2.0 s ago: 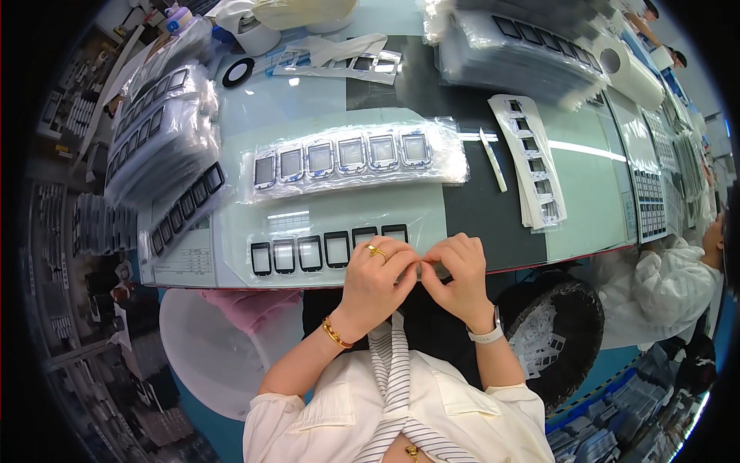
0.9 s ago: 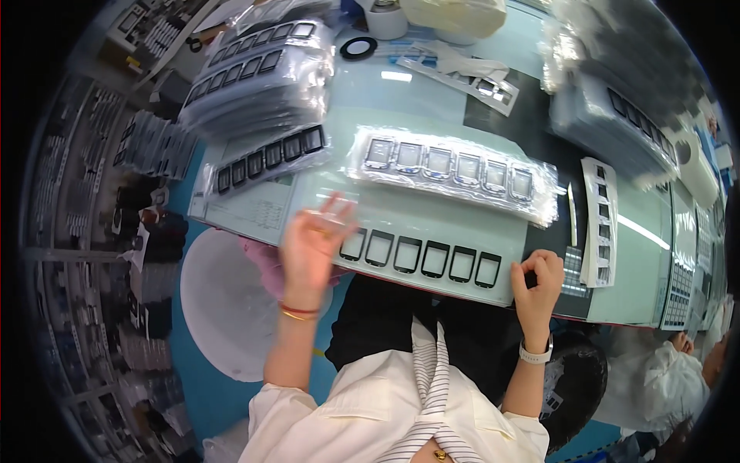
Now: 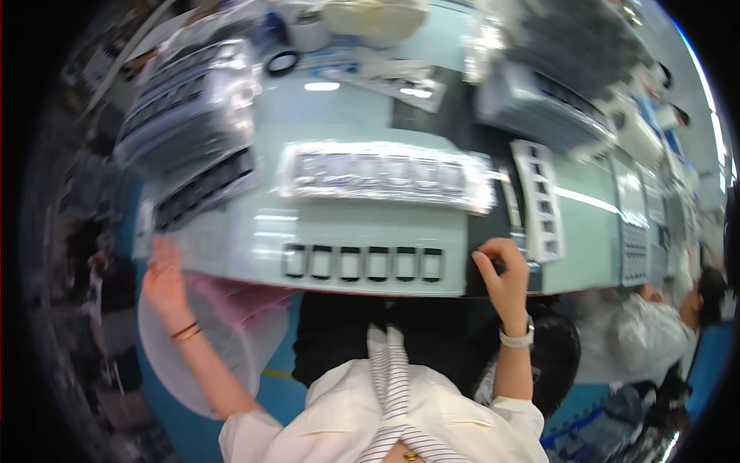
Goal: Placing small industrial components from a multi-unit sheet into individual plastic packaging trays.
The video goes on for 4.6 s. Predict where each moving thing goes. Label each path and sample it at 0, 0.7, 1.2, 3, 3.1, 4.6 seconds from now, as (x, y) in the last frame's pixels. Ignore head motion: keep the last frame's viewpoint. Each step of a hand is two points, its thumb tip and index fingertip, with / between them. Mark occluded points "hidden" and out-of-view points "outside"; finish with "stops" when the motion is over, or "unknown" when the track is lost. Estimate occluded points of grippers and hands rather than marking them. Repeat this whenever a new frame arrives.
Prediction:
white backing strip with cutouts: (540, 199) (562, 183) (370, 333) (390, 327) (390, 327) (400, 326)
left hand: (155, 263)/(159, 250) (116, 260)/(117, 231) (393, 303)/(400, 267) (421, 301)/(425, 288) (421, 301)/(425, 288) (427, 297)/(432, 288)
right hand: (486, 256)/(492, 255) (580, 229)/(583, 223) (407, 342)/(398, 336) (449, 257)/(450, 255) stops

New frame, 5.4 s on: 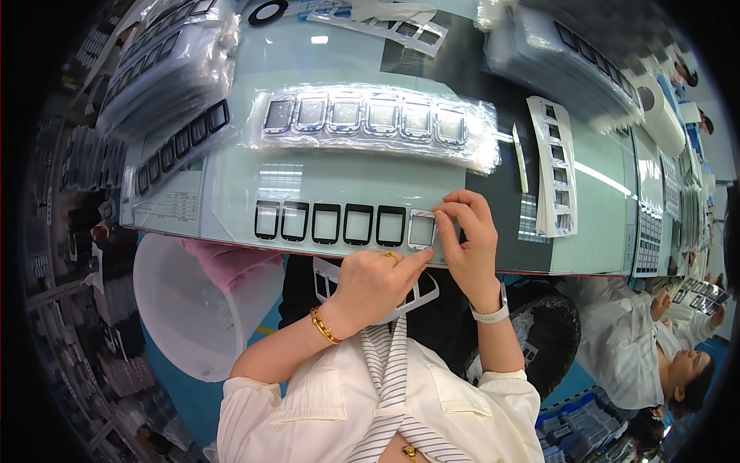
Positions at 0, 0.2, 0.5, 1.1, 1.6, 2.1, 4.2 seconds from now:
white backing strip with cutouts: (377, 299) (377, 298) (377, 298) (381, 309) (362, 315) (356, 296) (363, 297)
white adhesive frame: hidden hidden hidden hidden (381, 298) (391, 228) (390, 226)
left hand: (419, 266)/(426, 255) (420, 268)/(427, 256) (415, 271)/(420, 250) (396, 298)/(396, 267) (373, 276)/(368, 274) (380, 268)/(379, 256) (390, 262)/(400, 249)
right hand: (440, 216)/(440, 211) (445, 215)/(442, 206) (456, 235)/(442, 221) (426, 289)/(420, 283) (403, 292)/(401, 283) (412, 213)/(415, 210) (411, 211)/(412, 205)

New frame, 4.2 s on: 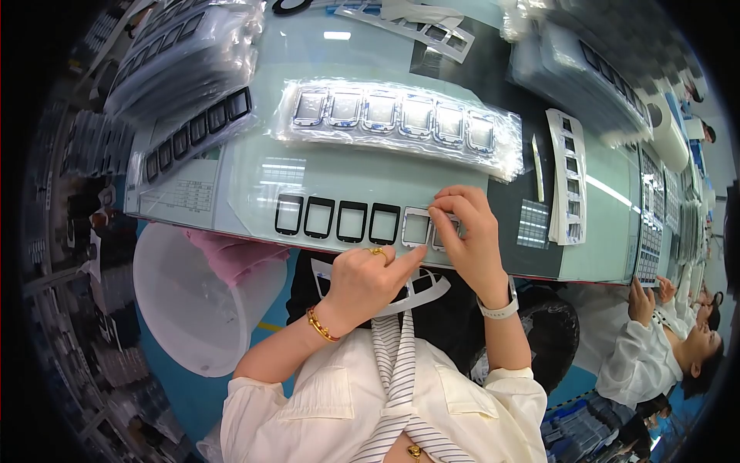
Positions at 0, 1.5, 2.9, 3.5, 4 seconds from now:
white backing strip with cutouts: (384, 296) (377, 307) (364, 293) stops
white adhesive frame: hidden (391, 292) (386, 226) stops
left hand: (412, 263)/(422, 250) (379, 280)/(376, 275) (371, 261)/(372, 249) (375, 260)/(377, 249) (382, 261)/(386, 251)
right hand: (435, 213)/(436, 208) (412, 278)/(407, 270) (410, 214)/(412, 211) stops

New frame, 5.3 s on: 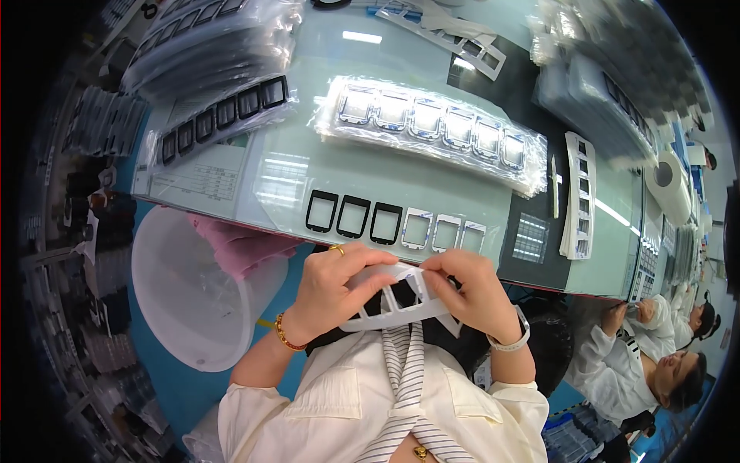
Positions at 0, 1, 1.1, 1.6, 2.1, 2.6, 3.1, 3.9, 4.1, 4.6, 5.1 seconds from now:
white backing strip with cutouts: (393, 301) (378, 290) (377, 290) (378, 289) (382, 292) (381, 294) (379, 298) (374, 305) (375, 288) (356, 292) (346, 282)
white adhesive frame: (405, 289) (387, 226) stops
white adhesive frame: hidden hidden hidden hidden hidden hidden hidden hidden (384, 282) (362, 286) (364, 218)
left hand: (392, 281)/(390, 256) (372, 264)/(374, 251) (372, 264)/(374, 251) (372, 263)/(374, 249) (383, 267)/(388, 252) (386, 263)/(393, 250) (385, 262)/(392, 250) (386, 286)/(383, 256) (372, 282)/(368, 256) (347, 269)/(345, 264) (343, 263)/(345, 254)
right hand: (430, 277)/(427, 268) (413, 213)/(414, 211) (413, 213)/(414, 211) (410, 213)/(412, 211) (409, 214)/(411, 210) (410, 214)/(412, 210) (408, 210)/(408, 205) (402, 277)/(387, 260) (401, 276)/(396, 262) (380, 270)/(374, 263) (386, 204)/(388, 201)

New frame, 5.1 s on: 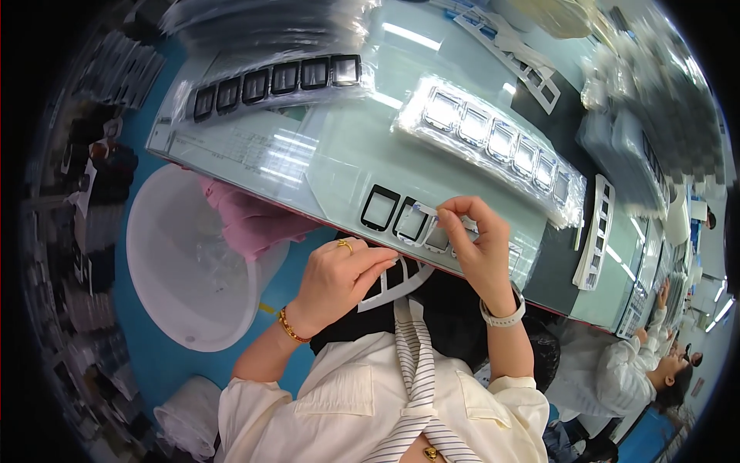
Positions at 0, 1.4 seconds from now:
left hand: (386, 264)/(390, 256) (387, 261)/(406, 247)

